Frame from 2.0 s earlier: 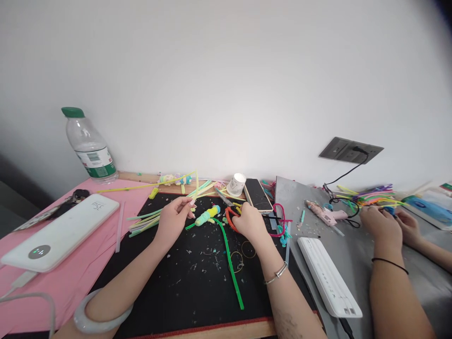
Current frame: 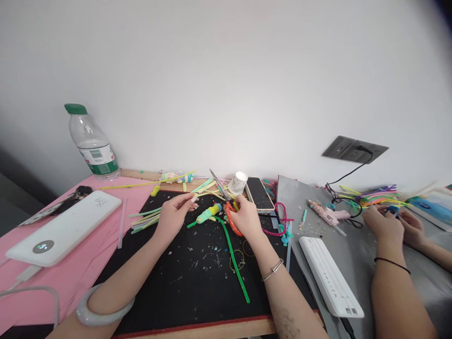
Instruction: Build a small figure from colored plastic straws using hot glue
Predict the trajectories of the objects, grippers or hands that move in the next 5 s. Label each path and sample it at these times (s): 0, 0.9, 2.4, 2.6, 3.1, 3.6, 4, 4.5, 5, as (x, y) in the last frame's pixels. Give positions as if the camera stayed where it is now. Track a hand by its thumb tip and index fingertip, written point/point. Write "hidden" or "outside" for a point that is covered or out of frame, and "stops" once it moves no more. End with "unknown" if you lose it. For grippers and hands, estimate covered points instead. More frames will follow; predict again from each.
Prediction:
orange and yellow handled scissors: (229, 202) (236, 211) stops
short pale yellow straw piece: (195, 198) (205, 211) (199, 202) (200, 203) (205, 208) (206, 208) (206, 208) (208, 213) (207, 212)
left hand: (196, 199)/(196, 195) (206, 209)/(207, 210) (197, 202)/(197, 202) (199, 203)/(198, 204) (208, 207)/(204, 207) (207, 208)/(204, 207) (207, 208)/(205, 208) (209, 212)/(210, 214) (212, 213)/(210, 206)
right hand: (227, 206)/(235, 209) (216, 212)/(213, 206) (219, 209)/(215, 204) (221, 209)/(220, 206) (217, 212)/(215, 203) (216, 210)/(222, 196) (221, 204)/(224, 199) stops

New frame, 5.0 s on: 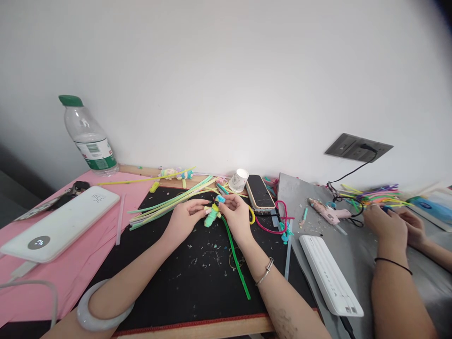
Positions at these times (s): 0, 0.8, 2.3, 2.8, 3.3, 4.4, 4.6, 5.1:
green, yellow and blue figure: (213, 212) (212, 214) (208, 213) (205, 209) (212, 212) (214, 221) stops
pink hot glue gun: (328, 212) (328, 212) (324, 204) (296, 198) (254, 188) (234, 208) stops
short pale yellow straw piece: (207, 209) (199, 199) hidden hidden hidden hidden hidden hidden
left hand: (212, 210)/(210, 204) (203, 200)/(200, 201) (204, 207)/(204, 197) (206, 217)/(205, 199) (208, 220)/(211, 202) (212, 222)/(214, 205) stops
right hand: (218, 203)/(223, 199) (217, 207)/(217, 201) (333, 209)/(328, 207) unknown

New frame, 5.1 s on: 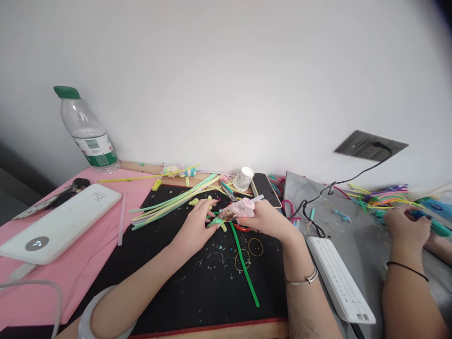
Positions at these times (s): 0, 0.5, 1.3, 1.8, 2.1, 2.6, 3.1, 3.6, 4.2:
green, yellow and blue figure: (219, 221) (223, 220) (218, 205) (223, 205) (225, 207) (224, 209) (224, 209) (223, 210) (223, 214)
pink hot glue gun: (239, 209) (261, 196) (302, 193) (305, 202) stops
short pale yellow straw piece: hidden hidden hidden hidden hidden (198, 199) (206, 202) (211, 205) (211, 204)
left hand: (218, 223)/(220, 204) (218, 225)/(219, 206) (214, 212)/(208, 194) (218, 213)/(212, 194) (217, 210)/(215, 195) (200, 196)/(202, 190) (207, 201)/(205, 200) stops
right hand: (240, 220)/(235, 216) (261, 206)/(259, 205) (302, 202)/(308, 201) (236, 201)/(233, 192) (227, 206)/(227, 202) (227, 207)/(227, 203) (227, 208)/(228, 206) (226, 208)/(227, 208) (225, 212)/(223, 205)

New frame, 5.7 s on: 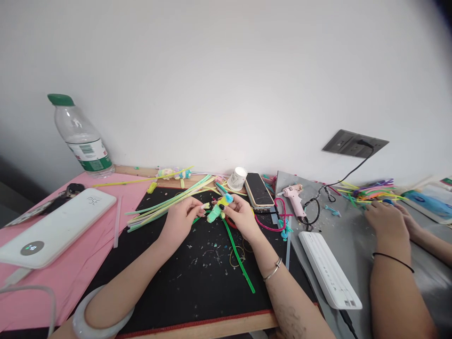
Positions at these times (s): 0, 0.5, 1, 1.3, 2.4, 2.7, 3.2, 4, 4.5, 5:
left hand: (204, 206)/(203, 210) (205, 206)/(205, 204) (204, 201)/(203, 200) (206, 203)/(205, 203) (210, 213)/(211, 213) (210, 213)/(212, 214) (211, 213)/(207, 210) (210, 213)/(204, 211) stops

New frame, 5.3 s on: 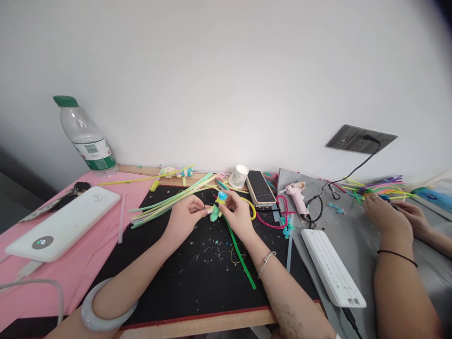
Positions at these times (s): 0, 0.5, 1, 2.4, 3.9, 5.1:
left hand: (212, 210)/(202, 209) (211, 209)/(199, 209) (211, 208)/(199, 209) (208, 199)/(205, 201) (207, 205)/(207, 214) (207, 206)/(209, 210)

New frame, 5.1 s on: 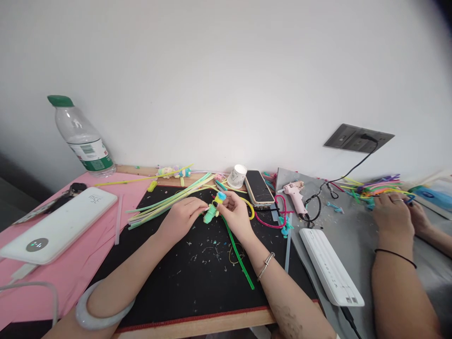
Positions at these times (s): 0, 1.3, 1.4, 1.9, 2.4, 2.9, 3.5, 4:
green, yellow and blue figure: (214, 207) (204, 223) (204, 223) (204, 223) (204, 223) (203, 223) (205, 220) (204, 207)
short pale yellow straw piece: hidden hidden hidden hidden (227, 169) (228, 192) (229, 190) (225, 187)
left hand: (205, 206)/(208, 210) (193, 198)/(197, 195) (197, 199)/(201, 198) (193, 194)/(197, 194) (193, 194)/(197, 194) (206, 210)/(201, 204) (201, 230)/(191, 223) (201, 217)/(187, 208)
right hand: (216, 205)/(219, 196) (237, 195)/(232, 194) (240, 192)/(235, 197) (218, 190)/(214, 187) (225, 169)/(227, 171) (232, 194)/(231, 195) (235, 192)/(233, 193) (230, 194)/(231, 193)

